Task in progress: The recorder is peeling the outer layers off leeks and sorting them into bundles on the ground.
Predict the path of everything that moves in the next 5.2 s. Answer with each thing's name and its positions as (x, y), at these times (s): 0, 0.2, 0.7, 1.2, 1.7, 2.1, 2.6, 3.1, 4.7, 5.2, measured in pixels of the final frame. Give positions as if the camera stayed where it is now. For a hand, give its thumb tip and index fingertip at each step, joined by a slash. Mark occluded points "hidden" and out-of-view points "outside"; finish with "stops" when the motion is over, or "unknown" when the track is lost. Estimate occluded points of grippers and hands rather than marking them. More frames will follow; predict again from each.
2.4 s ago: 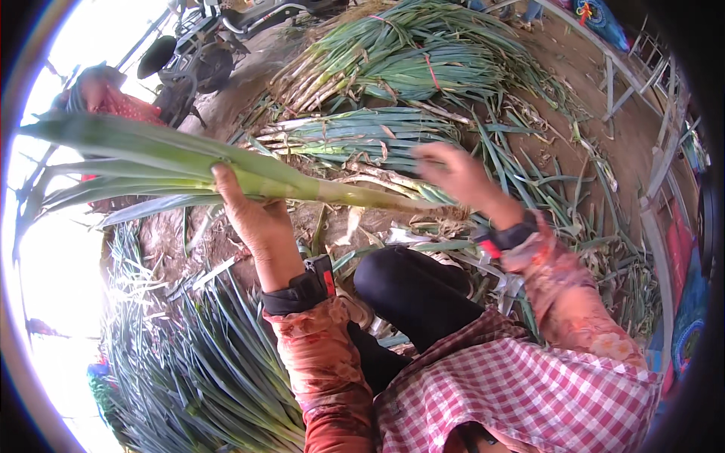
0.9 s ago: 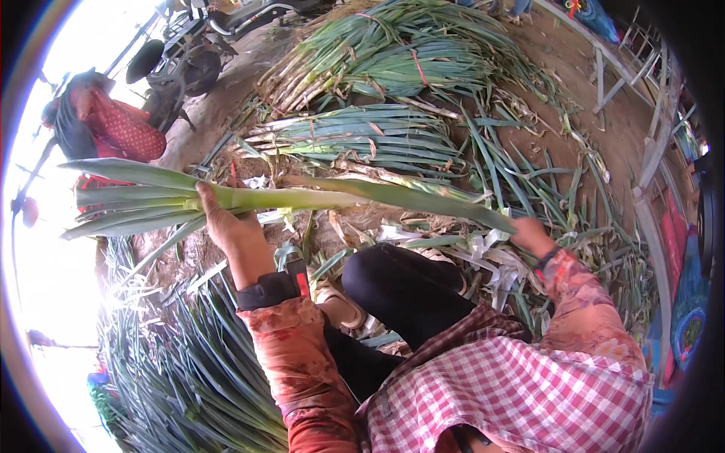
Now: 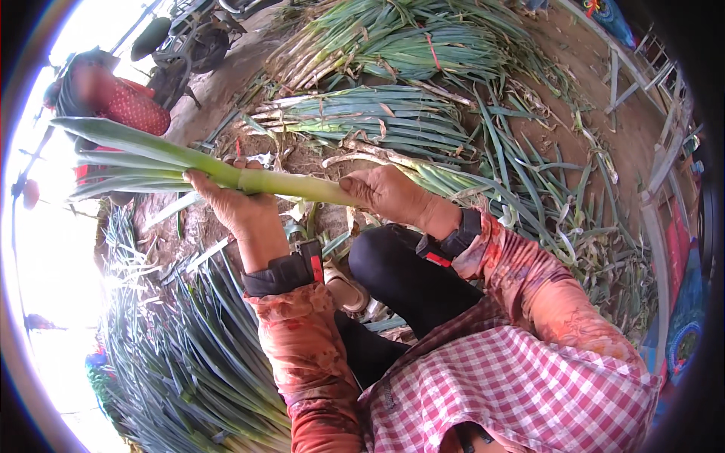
long leek with green leaves: (255, 181) (256, 180) (248, 190) (240, 187) (262, 173) (275, 172) (245, 173) (257, 162) (223, 197) (252, 174)
white leek sheath: hidden (325, 177) (385, 167) (388, 183) (411, 147) (425, 150) (403, 151) (389, 163) hidden hidden
left hand: (188, 174)/(213, 162) (183, 173)/(214, 160) (150, 206)/(188, 164) (143, 204)/(177, 160) (234, 139)/(244, 148) (235, 138)/(248, 157) (210, 145)/(219, 155) (256, 127)/(258, 136) (182, 180)/(192, 191) (235, 144)/(241, 153)
right hand: (346, 185)/(349, 192) (348, 182)/(352, 197) (379, 157)/(394, 167) (383, 188)/(392, 203) (429, 124)/(411, 133) (440, 133)/(426, 137) (393, 162)/(403, 174) (392, 155)/(388, 174) (555, 163)/(553, 167) (427, 244)/(421, 220)

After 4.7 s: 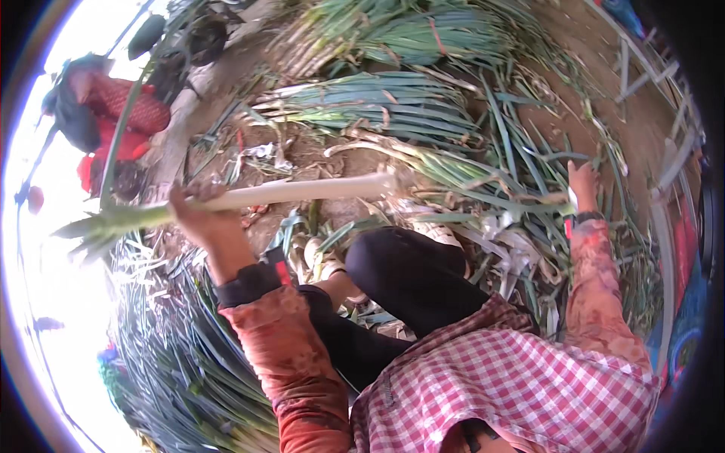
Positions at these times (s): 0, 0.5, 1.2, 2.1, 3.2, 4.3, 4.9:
long leek with green leaves: (215, 203) (241, 178) (342, 169) (187, 400) hidden hidden hidden
thick leek with curved root end: (419, 160) (419, 160) (419, 160) (419, 160) (430, 162) (416, 44) (403, 79)
left hand: (174, 189)/(184, 199) (222, 150)/(229, 158) (360, 157)/(366, 167) (199, 397)/(195, 397) (158, 313)/(162, 278) (296, 240)/(310, 233) (329, 136)/(345, 128)
right hand: (560, 151)/(558, 155) (424, 241)/(418, 216) (409, 252)/(413, 250) (424, 188)/(416, 190) (456, 190)/(459, 194) (415, 44)/(425, 42) (427, 80)/(418, 73)

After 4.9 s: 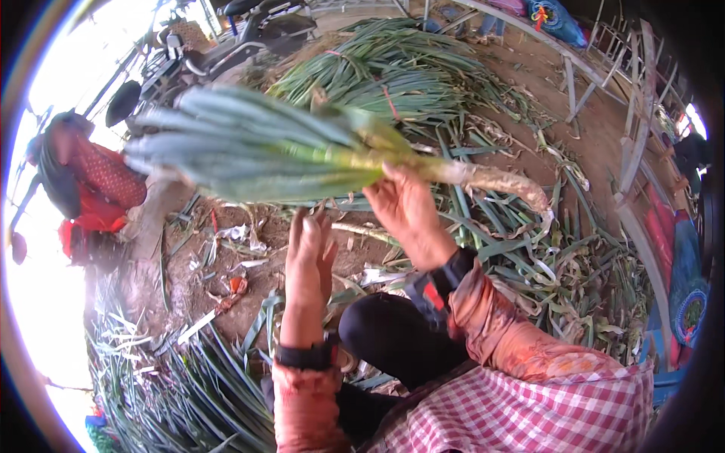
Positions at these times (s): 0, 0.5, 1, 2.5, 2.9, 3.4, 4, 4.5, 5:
thick leek with curved root end: (368, 162) (291, 232) (283, 249) (281, 240) (274, 247) (255, 250) (250, 258) (220, 269) (194, 286)
floppy green outer leek leaf: hidden (301, 192) (244, 169) hidden hidden hidden hidden hidden hidden
leek leaf with withered tip: hidden hidden hidden (246, 186) (265, 202) (395, 300) (382, 326) (475, 260) hidden
left hand: (305, 224)/(319, 213) (253, 229)/(249, 215) (258, 231)/(257, 225) (210, 237)/(223, 207) (210, 233)/(207, 223) (175, 246)/(179, 232) (191, 251)/(196, 239) (153, 255)/(159, 240) (129, 283)/(133, 267)
right hand: (390, 163)/(381, 157) (321, 239)/(320, 213) (304, 251)/(299, 242) (304, 261)/(303, 245) (313, 277)/(313, 274) (448, 297)/(449, 289) (432, 317)/(431, 305) (492, 299)/(489, 290) (402, 281)/(397, 252)

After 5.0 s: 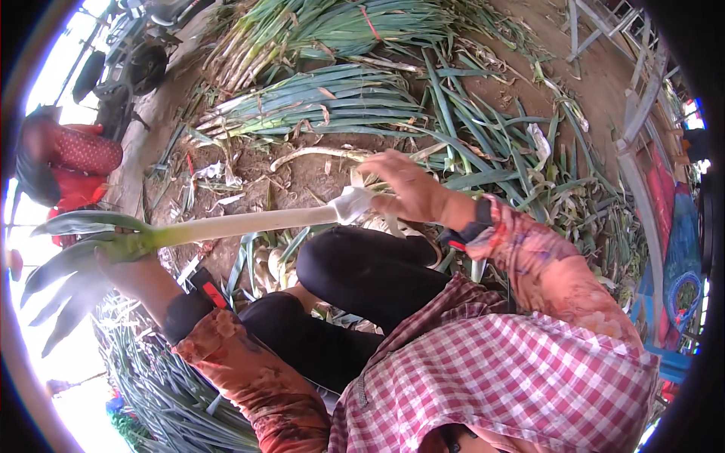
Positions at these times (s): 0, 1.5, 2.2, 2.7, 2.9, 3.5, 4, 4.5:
thick leek with curved root end: (170, 236) (221, 200) (200, 220) (217, 219) (233, 210) (226, 217) (197, 222) (212, 205)
green leek leaf with white sheath: hidden hidden hidden (132, 187) (127, 166) (128, 205) (523, 83) (477, 140)
left hand: (101, 248)/(105, 231) (150, 213)/(160, 205) (125, 231)/(128, 222) (132, 220)/(138, 200) (146, 196)/(154, 173) (161, 191)/(167, 178) (141, 229)/(143, 228) (147, 208)/(148, 192)
right hand: (378, 204)/(373, 172) (429, 216)/(433, 183) (375, 192)/(386, 193) (409, 144)/(410, 148) (264, 193)/(262, 182) (217, 227)/(225, 212) (522, 79)/(514, 82) (271, 185)/(270, 164)

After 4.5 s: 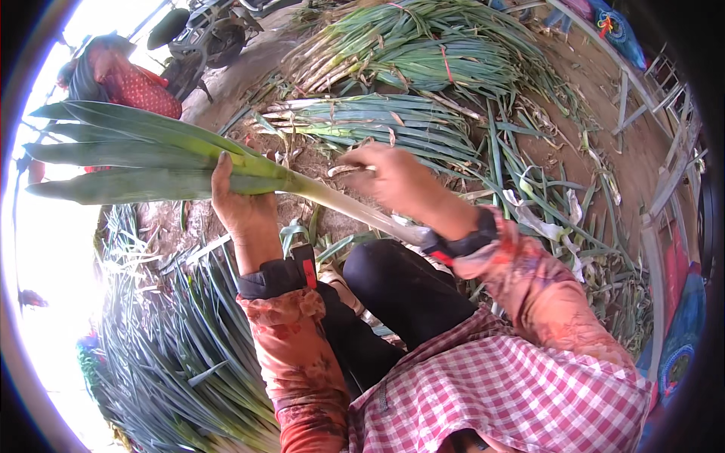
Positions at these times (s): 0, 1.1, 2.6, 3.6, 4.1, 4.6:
thick leek with curved root end: (289, 181) (287, 173) (285, 178) (270, 180) (255, 188) (255, 189)
left hand: (225, 160)/(226, 147) (231, 167)/(231, 142) (220, 168)/(221, 162) (176, 192)/(183, 182) (170, 195)/(179, 183) (173, 190)/(193, 178)
right hand: (353, 180)/(354, 163) (304, 175)/(304, 171) (310, 192)/(305, 169) (457, 225)/(460, 220) (451, 235)/(454, 227) (434, 205)/(429, 193)

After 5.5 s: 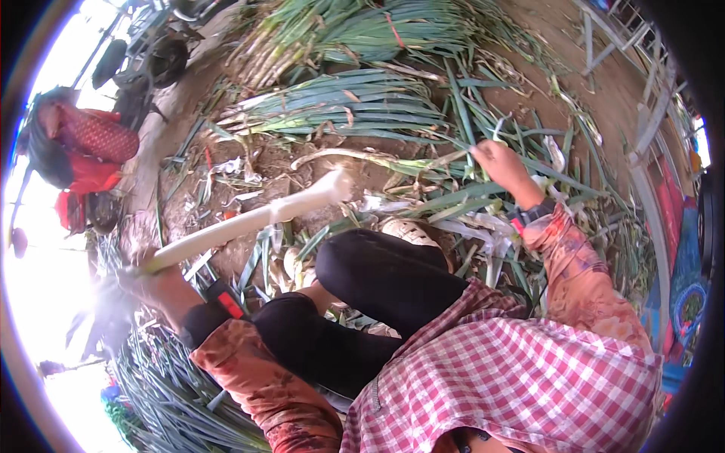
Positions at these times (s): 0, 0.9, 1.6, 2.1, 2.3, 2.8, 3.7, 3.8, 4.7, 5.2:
thick leek with curved root end: (181, 250) (190, 241) (193, 236) (190, 243) (193, 243) (203, 245) (206, 251) (208, 256) (213, 239) (208, 247)
left hand: (121, 267)/(134, 270) (112, 282)/(109, 252) (116, 275)/(110, 244) (115, 280)/(113, 257) (116, 274)/(114, 246) (116, 256)/(122, 234) (121, 271)/(117, 241) (120, 281)/(116, 247) (130, 225)/(150, 227) (127, 242)/(141, 199)
right hand: (474, 153)/(483, 154) (371, 170)/(367, 185) (379, 170)/(378, 182) (423, 153)/(421, 132) (395, 196)/(379, 169) (390, 235)/(389, 234) (394, 228)/(390, 232) (388, 243)/(387, 242) (400, 241)/(398, 240) (392, 235)/(396, 243)

